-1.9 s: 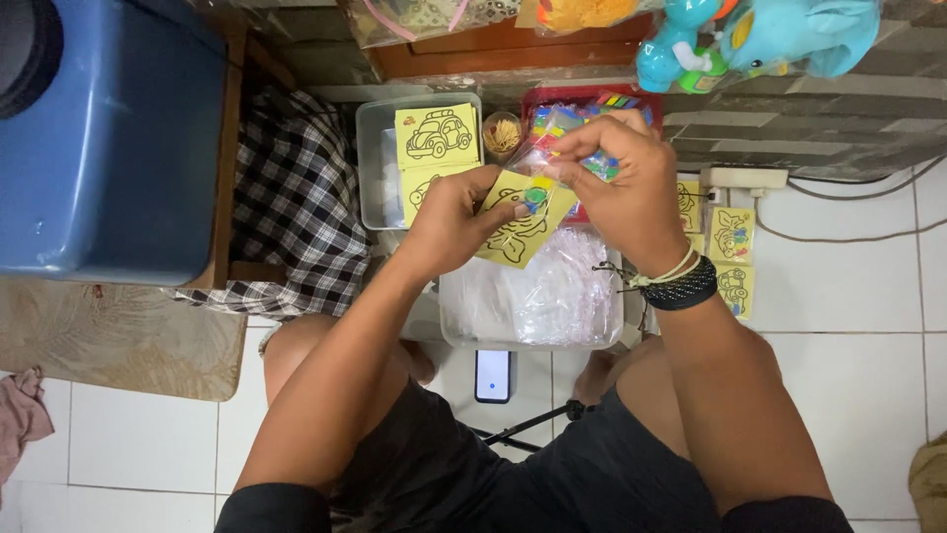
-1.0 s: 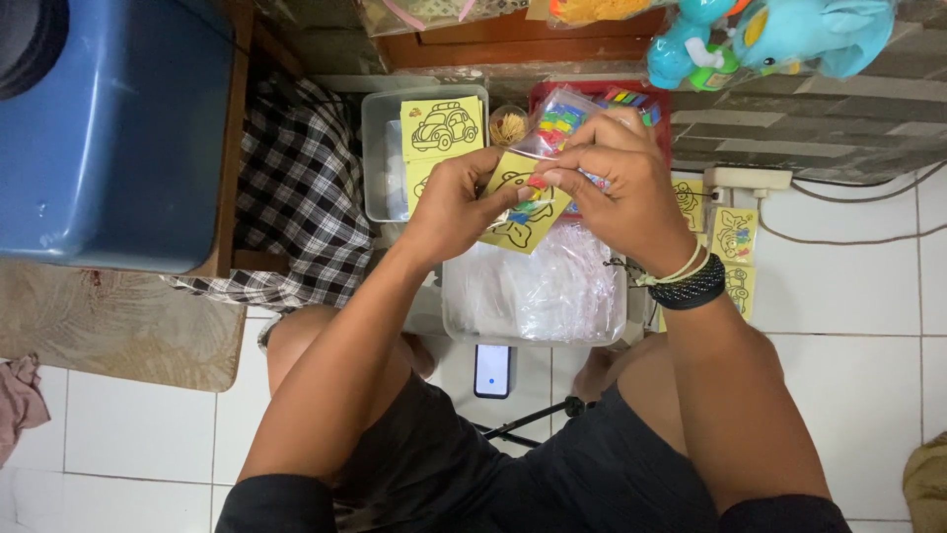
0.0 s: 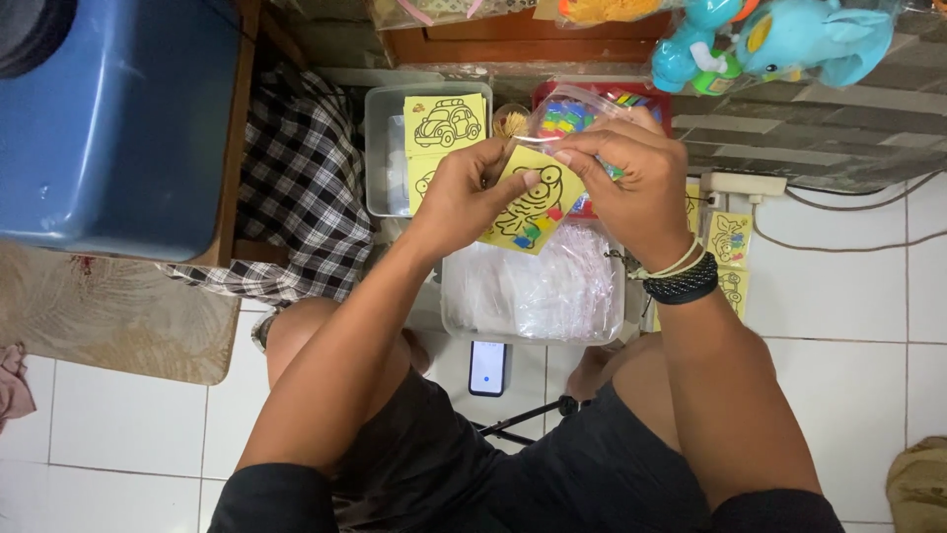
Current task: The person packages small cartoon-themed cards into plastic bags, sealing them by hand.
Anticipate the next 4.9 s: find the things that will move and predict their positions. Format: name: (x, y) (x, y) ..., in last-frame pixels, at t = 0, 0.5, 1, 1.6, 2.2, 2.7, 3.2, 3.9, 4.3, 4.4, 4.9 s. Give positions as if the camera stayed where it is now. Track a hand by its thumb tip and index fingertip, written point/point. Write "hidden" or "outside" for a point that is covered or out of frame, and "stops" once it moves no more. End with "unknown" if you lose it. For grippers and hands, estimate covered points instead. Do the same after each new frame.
yellow fish drawing card: (530, 200) (521, 198) (466, 143) (435, 138) (420, 135) (425, 142) (477, 166) (513, 200) (517, 204) (516, 204) (508, 187)
clear plastic bag: (546, 169) (536, 166) (473, 111) (439, 103) (425, 107) (430, 112) (495, 139) (533, 174) (531, 182) (530, 181) (524, 156)
multicolored paint strip packet: (539, 230) (524, 223) (473, 171) (436, 170) (425, 172) (429, 176) (472, 194) (506, 225) (517, 235) (518, 234) (510, 218)
wooden toothpick: hidden hidden hidden hidden (533, 140) (521, 129) (595, 104) (558, 148) hidden hidden hidden
left hand: (536, 181)/(536, 172) (516, 161)/(526, 151) (445, 122)/(444, 103) (410, 121)/(404, 87) (401, 121)/(394, 90) (406, 125)/(401, 97) (464, 147)/(467, 123) (502, 185)/(509, 165) (515, 188)/(523, 167) (514, 188)/(523, 165) (505, 173)/(511, 148)
right hand: (557, 148)/(557, 152) (554, 161)/(557, 147) (602, 139)/(598, 123) (523, 160)/(515, 139) (526, 137)/(522, 128) (533, 112)/(536, 106) (639, 94)/(659, 86) (581, 127)/(590, 117) (547, 150)/(554, 134) (545, 156)/(545, 140) (548, 154)/(556, 119)

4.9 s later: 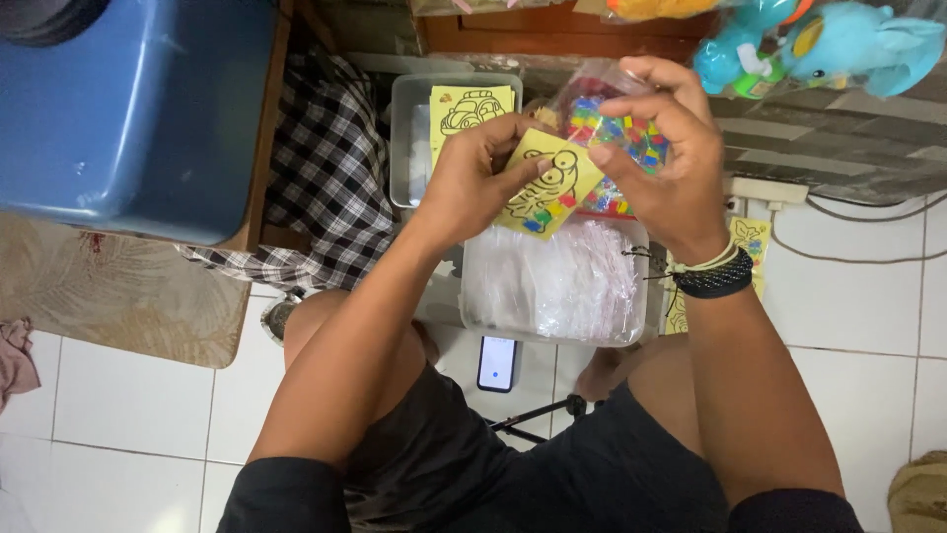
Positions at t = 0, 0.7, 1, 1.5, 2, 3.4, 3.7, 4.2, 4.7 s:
yellow fish drawing card: (545, 184) (550, 182) (548, 171) (544, 166) (555, 169) (540, 167) (549, 170) (560, 154) (566, 143)
clear plastic bag: (565, 151) (562, 154) (556, 148) (548, 136) (566, 133) (540, 164) (549, 170) (560, 154) (566, 143)
multicolored paint strip packet: (546, 215) (555, 204) (559, 194) (561, 188) (569, 197) (549, 189) (566, 194) (581, 180) (589, 173)
left hand: (542, 169)/(550, 143) (553, 156)/(565, 142) (544, 138)/(554, 129) (523, 116)/(529, 97) (542, 164)/(539, 68) (518, 146)/(514, 136) (513, 154)/(519, 139) (516, 145)/(514, 135) (520, 141)/(517, 125)
right hand: (593, 150)/(603, 114) (581, 146)/(589, 151) (599, 126)/(659, 56) (597, 126)/(594, 131) (627, 107)/(603, 130) (587, 152)/(589, 145) (598, 132)/(599, 130) (600, 127)/(606, 123) (599, 130)/(608, 120)

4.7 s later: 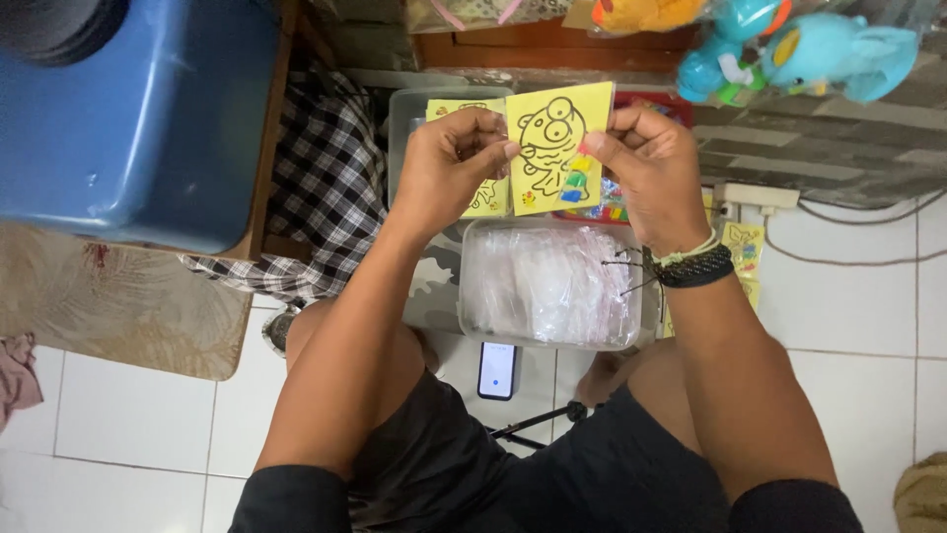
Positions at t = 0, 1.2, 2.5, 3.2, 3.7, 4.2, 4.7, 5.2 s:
yellow fish drawing card: (556, 150) (803, 251) (764, 264) (730, 235) stops
clear plastic bag: (556, 150) (803, 251) (764, 264) (730, 235) stops
multicolored paint strip packet: (577, 175) (819, 261) (769, 270) (735, 242) stops
left hand: (511, 147)/(508, 132) (415, 147)/(420, 135) (356, 168)/(363, 146) (425, 176)/(428, 158) (514, 239)/(518, 223) (488, 239)/(494, 217) (462, 229)/(469, 202) (548, 222)/(558, 167)
right hand: (586, 134)/(594, 125) (864, 253)/(881, 250) (753, 218)/(755, 215) (709, 229)/(725, 216) (776, 173)/(776, 162) (573, 231)/(587, 209) (591, 224)/(600, 216) (601, 210)/(595, 216)

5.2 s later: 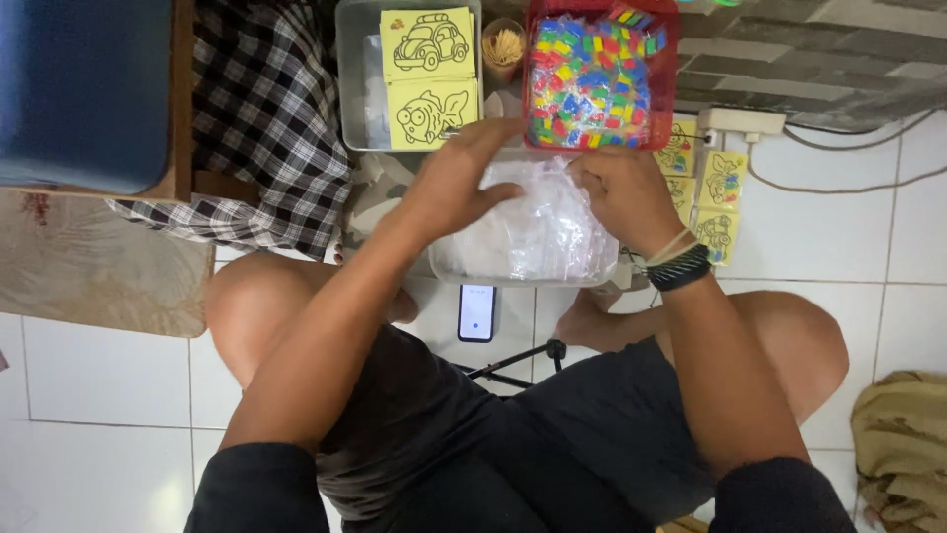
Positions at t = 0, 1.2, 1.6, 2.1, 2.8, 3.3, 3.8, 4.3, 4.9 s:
clear plastic bag: (570, 185) (545, 168) (481, 109) (351, 13) (331, 17) (315, 4) (434, 62) (509, 107) (510, 137)
yellow car drawing card: (428, 43) (428, 43) (428, 43) (428, 43) (451, 55) (474, 68) outside outside (542, 52)
left hand: (516, 194)/(523, 128) (530, 181)/(531, 163) (450, 129)/(461, 118) (345, 57)/(333, 36) (326, 59)/(311, 28) (323, 51)/(315, 30) (433, 97)/(429, 78) (487, 148)/(492, 123) (485, 146)/(487, 123)
right hand: (579, 174)/(573, 182) (548, 167)/(557, 148) (544, 129)/(542, 121) (442, 104)/(446, 93) (421, 61)/(427, 50) (489, 115)/(490, 75) (592, 59)/outside (573, 65)/outside (559, 66)/outside

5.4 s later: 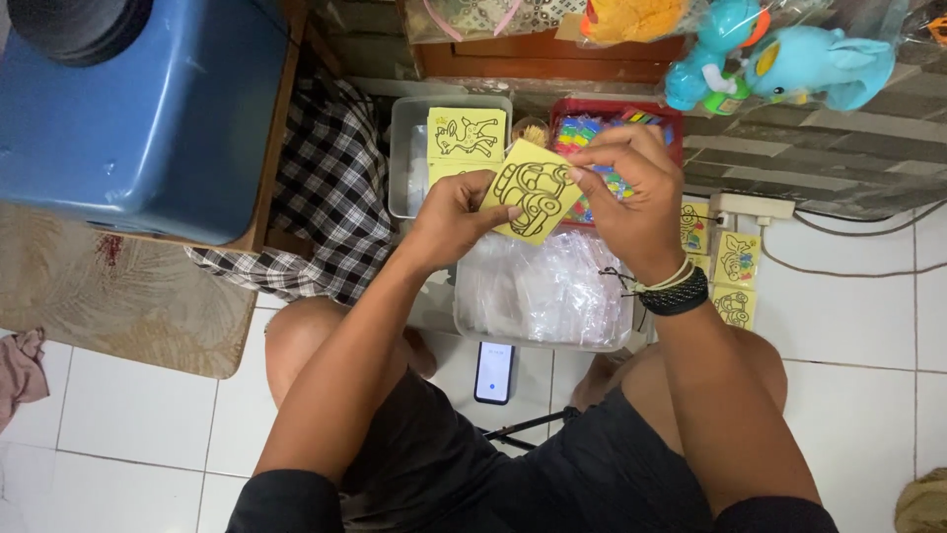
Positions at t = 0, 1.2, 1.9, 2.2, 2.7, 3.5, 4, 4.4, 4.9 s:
clear plastic bag: (542, 178) (516, 165) (501, 146) (507, 149) (552, 179) stops
yellow car drawing card: (533, 192) (506, 191) (493, 174) (496, 178) (527, 201) stops
multicolored paint strip packet: hidden hidden hidden (638, 182) (649, 151) (566, 189) (566, 195) (565, 192) (560, 203)
left hand: (517, 215)/(507, 210) (494, 193)/(493, 185) (482, 175)/(481, 163) (486, 178)/(484, 157) (509, 209)/(512, 189) (522, 217)/(523, 203) (520, 213)/(523, 198) stops
right hand: (567, 166)/(569, 159) (613, 151)/(613, 150) (624, 214)/(624, 179) (648, 183)/(635, 170) (666, 147)/(675, 139) (584, 173)/(582, 168) (576, 176)/(580, 177) (574, 178)/(574, 166) (576, 171)/(584, 178)

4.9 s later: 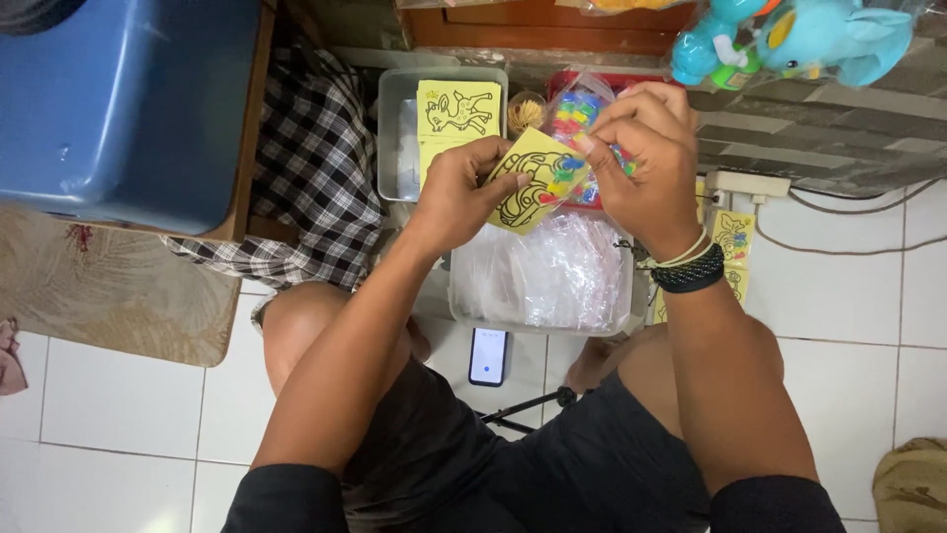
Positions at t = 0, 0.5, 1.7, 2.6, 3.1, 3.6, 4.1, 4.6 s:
clear plastic bag: (549, 155) (456, 62) (450, 70) (454, 69) (448, 69) (451, 70) (459, 58) (508, 112)
yellow car drawing card: (533, 182) (454, 81) (445, 94) (447, 92) (442, 89) (444, 89) (453, 85) (492, 136)
multicolored paint strip packet: (561, 179) (469, 83) (453, 101) (456, 98) (451, 95) (453, 95) (460, 94) (497, 141)
wooden toothpick: hidden hidden hidden hidden hidden (534, 109) (532, 92) (607, 87)
left hand: (520, 182)/(522, 169) (441, 84)/(435, 61) (430, 99)/(422, 77) (434, 96)/(424, 74) (430, 95)/(418, 75) (431, 95)/(421, 73) (437, 95)/(428, 67) (475, 139)/(471, 117)
right hand: (581, 143)/(589, 151) (573, 134)/(569, 107) (526, 138)/(529, 132) (533, 142)/(527, 136) (535, 133)/(526, 125) (534, 110)/(532, 97) (543, 100)/(541, 93) (643, 82)/(648, 82)

